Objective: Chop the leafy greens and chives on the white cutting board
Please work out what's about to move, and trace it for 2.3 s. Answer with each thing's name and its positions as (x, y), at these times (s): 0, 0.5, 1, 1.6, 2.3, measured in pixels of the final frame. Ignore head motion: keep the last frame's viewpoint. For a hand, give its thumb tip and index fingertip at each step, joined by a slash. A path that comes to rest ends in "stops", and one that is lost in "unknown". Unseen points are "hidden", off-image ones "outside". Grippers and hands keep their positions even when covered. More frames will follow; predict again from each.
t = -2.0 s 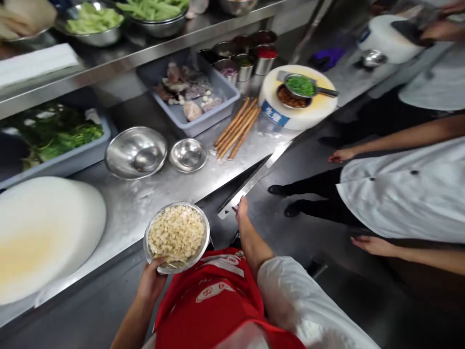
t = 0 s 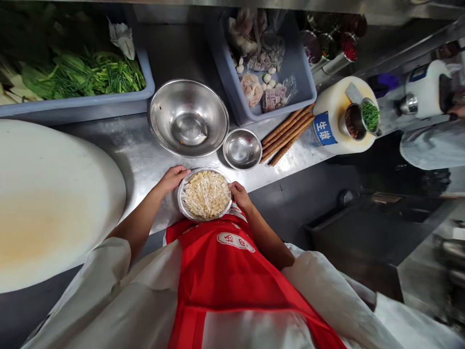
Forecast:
steel bowl of pale diced food: (206, 194) (207, 189) (217, 196) (224, 197) (222, 194)
left hand: (192, 171)/(185, 176) (193, 188)/(185, 192) (226, 193)/(221, 189) (241, 203)/(239, 198) (204, 194)/(206, 196)
right hand: (229, 184)/(232, 191) (230, 183)/(234, 190) (243, 196)/(246, 199) (219, 191)/(208, 191) (215, 181)/(216, 180)

